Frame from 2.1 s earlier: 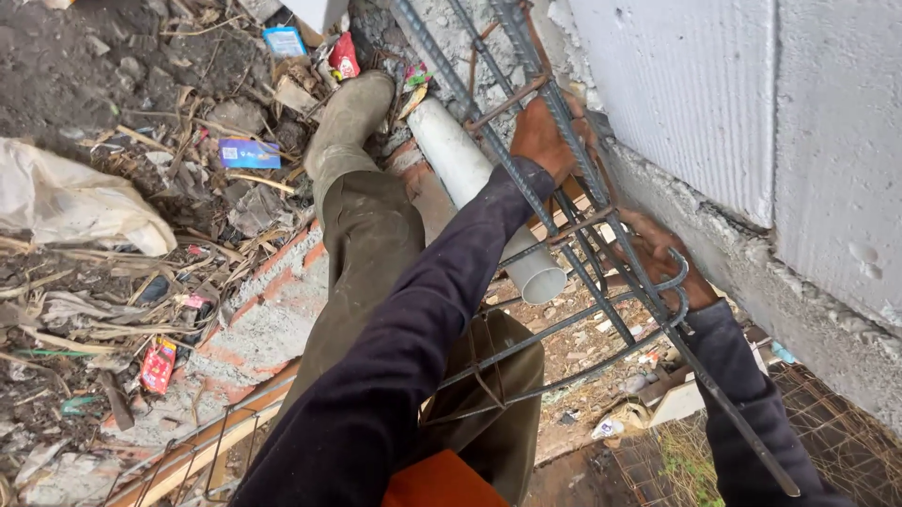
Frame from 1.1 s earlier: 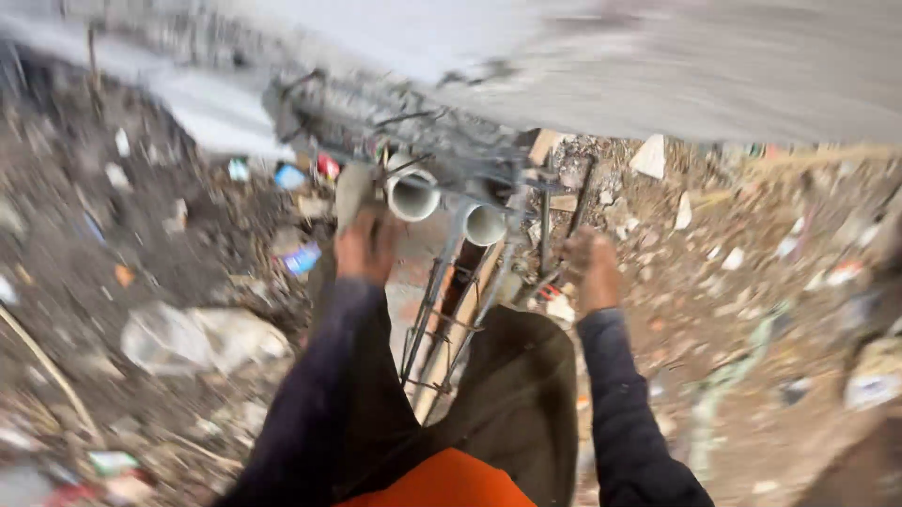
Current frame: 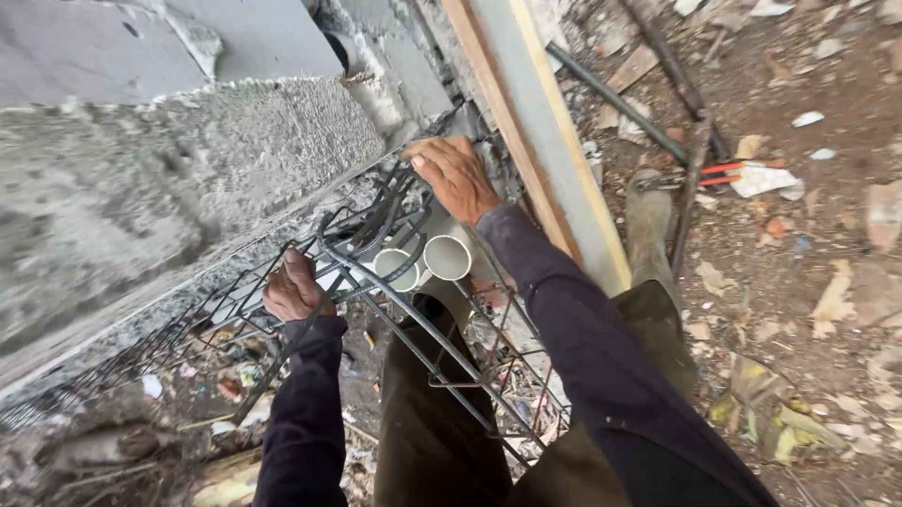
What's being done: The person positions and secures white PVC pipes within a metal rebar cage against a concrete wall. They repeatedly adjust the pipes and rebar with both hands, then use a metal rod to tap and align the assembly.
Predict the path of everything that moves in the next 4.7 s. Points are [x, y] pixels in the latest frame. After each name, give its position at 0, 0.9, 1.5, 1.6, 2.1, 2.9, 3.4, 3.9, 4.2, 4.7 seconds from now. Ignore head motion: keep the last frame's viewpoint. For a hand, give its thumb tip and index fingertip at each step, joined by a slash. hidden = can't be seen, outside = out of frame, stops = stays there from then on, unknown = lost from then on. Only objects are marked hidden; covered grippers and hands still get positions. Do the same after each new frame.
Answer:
long bent rebar piece: [299, 338] [299, 348] [294, 335] [293, 329] [297, 291] [311, 287] [307, 293] [315, 278] [338, 272] [338, 272]
left hand: [291, 250]/[310, 267] [316, 256]/[324, 279] [260, 399]/[233, 395] [331, 318]/[293, 312] [376, 206]/[372, 238] [398, 209]/[397, 249] [418, 225]/[404, 242] [396, 251]/[376, 248] [403, 328]/[414, 325] [434, 307]/[450, 302]
right hand: [422, 166]/[412, 158] [424, 198]/[416, 166] [426, 197]/[419, 167] [424, 199]/[416, 164] [421, 191]/[419, 161] [432, 187]/[431, 162] [434, 193]/[419, 147] [514, 206]/[507, 182] [535, 229]/[533, 216] [546, 222]/[533, 226]

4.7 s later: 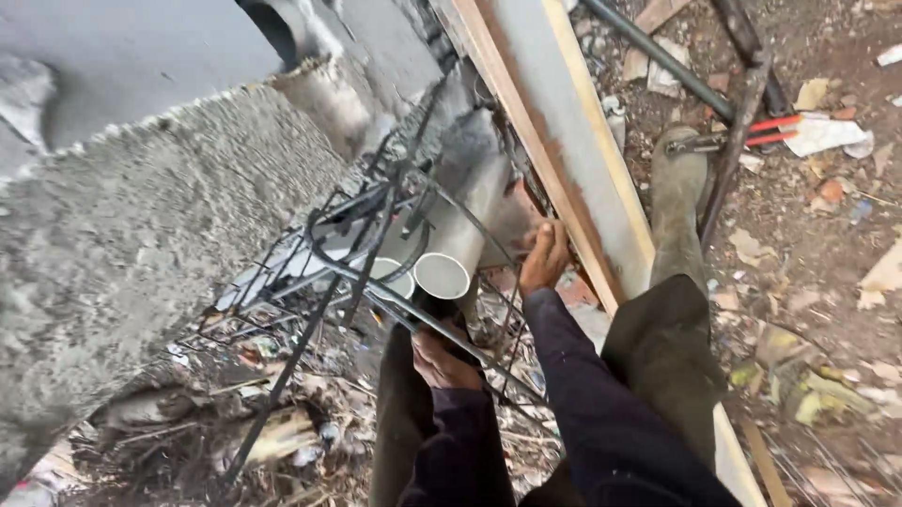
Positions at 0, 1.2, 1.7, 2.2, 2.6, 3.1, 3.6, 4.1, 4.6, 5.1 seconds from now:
rusty metal rod tool: [731, 155] [765, 142] [720, 138] [631, 279] [603, 193] [590, 216] [581, 215] [573, 229] [566, 186] [564, 113]
long bent rebar piece: [330, 296] [330, 296] [330, 296] [330, 296] [330, 296] [377, 194] [353, 210] [340, 246] [343, 251] [321, 289]
left hand: [428, 327]/[447, 315] [454, 296]/[461, 298] [471, 272]/[485, 275] [483, 249]/[456, 247] [397, 270]/[384, 260] [244, 265]/[255, 252] [189, 284]/[234, 253] [186, 331]/[220, 287] [202, 337]/[242, 297] [164, 380]/[205, 330]
right hand: [551, 224]/[539, 226] [762, 128]/[776, 128] [723, 158]/[746, 130] [607, 304]/[616, 265] [555, 224]/[566, 184] [549, 239]/[564, 205] [520, 222]/[537, 193] [545, 230]/[568, 197] [539, 192]/[566, 176] [518, 141]/[540, 120]

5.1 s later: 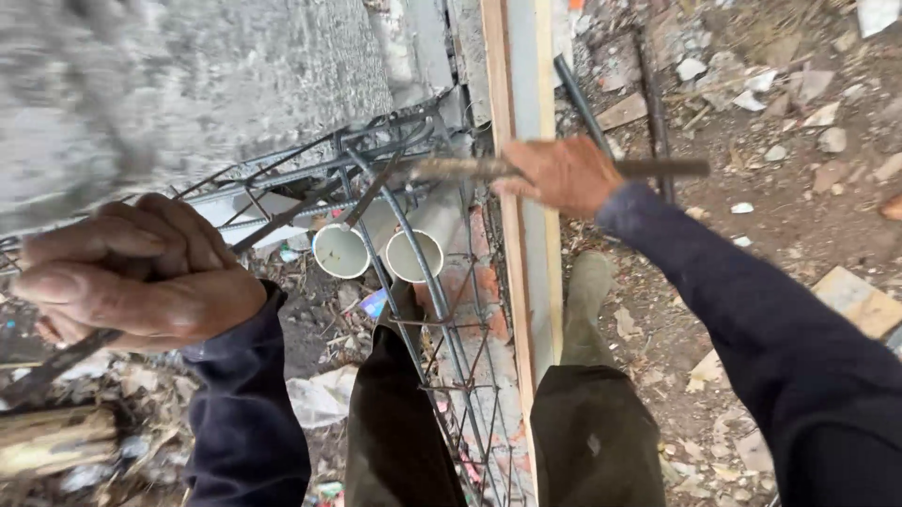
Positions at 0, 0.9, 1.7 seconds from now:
rusty metal rod tool: [558, 169] [588, 231] [567, 218]
left hand: [65, 278]/[138, 236] [96, 290]/[144, 254] [94, 299]/[152, 251]
right hand: [508, 178]/[528, 169] [536, 215]/[563, 211] [513, 203]/[537, 199]

